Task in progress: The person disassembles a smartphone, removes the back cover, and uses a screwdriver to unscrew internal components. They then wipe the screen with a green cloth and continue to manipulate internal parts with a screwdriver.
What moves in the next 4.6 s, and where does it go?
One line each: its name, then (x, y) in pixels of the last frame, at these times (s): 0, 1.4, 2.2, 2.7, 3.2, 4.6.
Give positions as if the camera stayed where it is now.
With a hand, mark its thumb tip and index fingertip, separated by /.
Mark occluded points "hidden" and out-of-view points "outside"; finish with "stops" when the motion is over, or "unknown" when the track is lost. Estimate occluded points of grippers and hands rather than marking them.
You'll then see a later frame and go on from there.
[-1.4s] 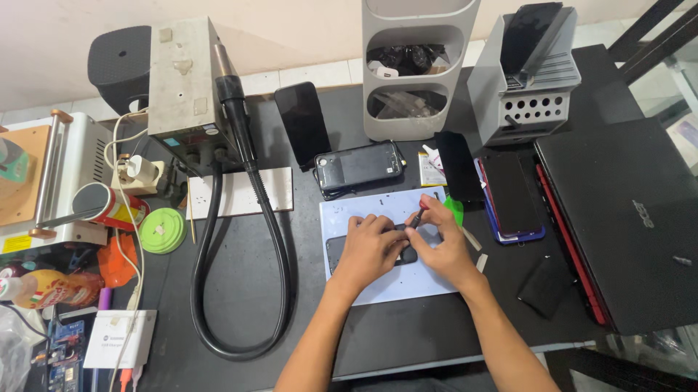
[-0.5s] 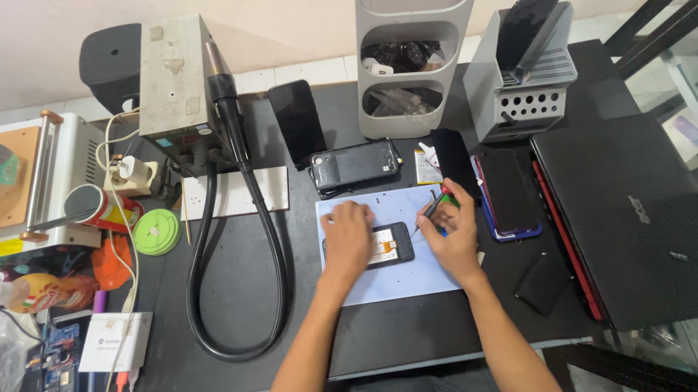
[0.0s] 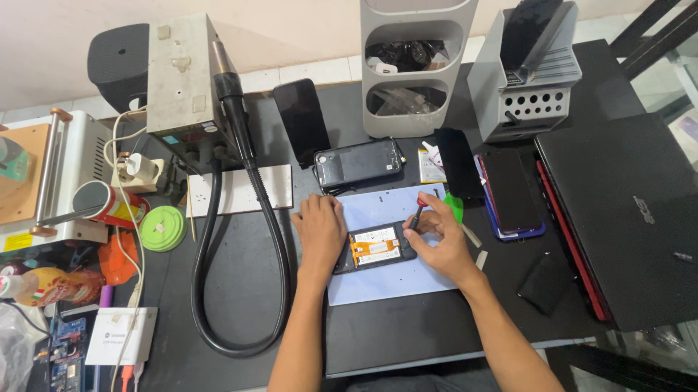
red-capped precision screwdriver: (417, 216) (407, 231) (412, 232) (408, 235) (405, 233) (441, 221)
left hand: (338, 205)/(334, 203) (395, 235)/(393, 231) (395, 234)/(393, 230) (395, 241)/(397, 235) (400, 255)/(401, 246) (389, 239)/(395, 230)
right hand: (406, 236)/(421, 195) (402, 249)/(412, 218) (407, 243)/(419, 210) (406, 246)/(415, 212) (407, 247)/(418, 215) (431, 231)/(467, 196)

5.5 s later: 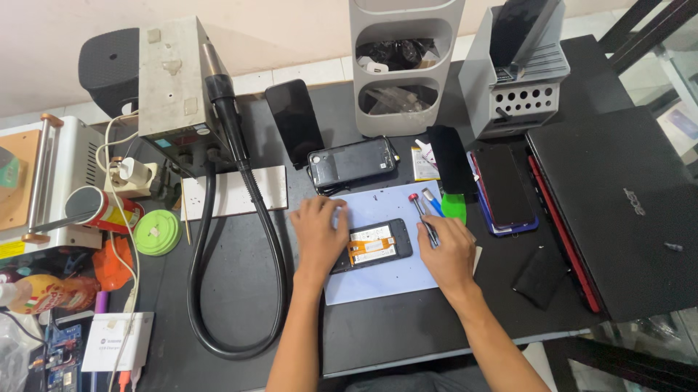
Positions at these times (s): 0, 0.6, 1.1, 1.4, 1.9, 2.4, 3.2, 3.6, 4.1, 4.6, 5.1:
red-capped precision screwdriver: (423, 218) (398, 203) stops
metal tweezers: (428, 209) (428, 209) (436, 214) (438, 212) (432, 203) (385, 221) (379, 219) (382, 220) (377, 220) (373, 217) (382, 220)
small black phone speaker cover: (401, 237) (402, 238) (391, 232) (382, 216) (369, 204) (373, 207) (373, 206) (375, 208) stops
left hand: (348, 211)/(344, 204) (399, 261)/(383, 224) (396, 254)/(372, 227) (390, 229)/(381, 216) (356, 199)/(373, 196) (353, 201)/(385, 198) (356, 199)/(388, 198) (356, 199)/(389, 201) (358, 200)/(391, 202) stops
right hand: (420, 226)/(425, 219) (423, 226)/(426, 217) (432, 218)/(440, 211) (435, 215)/(443, 213) (428, 207)/(430, 195) (382, 226)/(382, 219) (374, 223)/(379, 219) (378, 223)/(381, 224) (376, 226)/(381, 219) (378, 225)/(380, 223) (381, 222)/(385, 225)

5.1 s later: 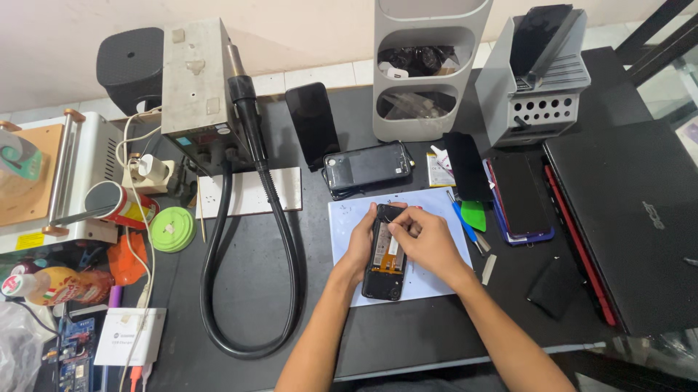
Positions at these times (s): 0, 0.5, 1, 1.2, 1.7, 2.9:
metal tweezers: (396, 224) (389, 222) (390, 223) (395, 226) (408, 225) (410, 166)
small black phone speaker cover: (390, 212) (391, 211) (393, 211) (393, 216) (397, 215) (386, 165)
left hand: (373, 204)/(405, 208) (372, 204)/(405, 208) (375, 204)/(405, 209) (380, 206)/(407, 211) (384, 208)/(401, 208) (355, 198)/(391, 192)
right hand: (392, 227)/(395, 230) (388, 228)/(392, 225) (386, 228)/(392, 221) (383, 225)/(391, 206) (391, 219)/(393, 208) (398, 165)/(405, 157)

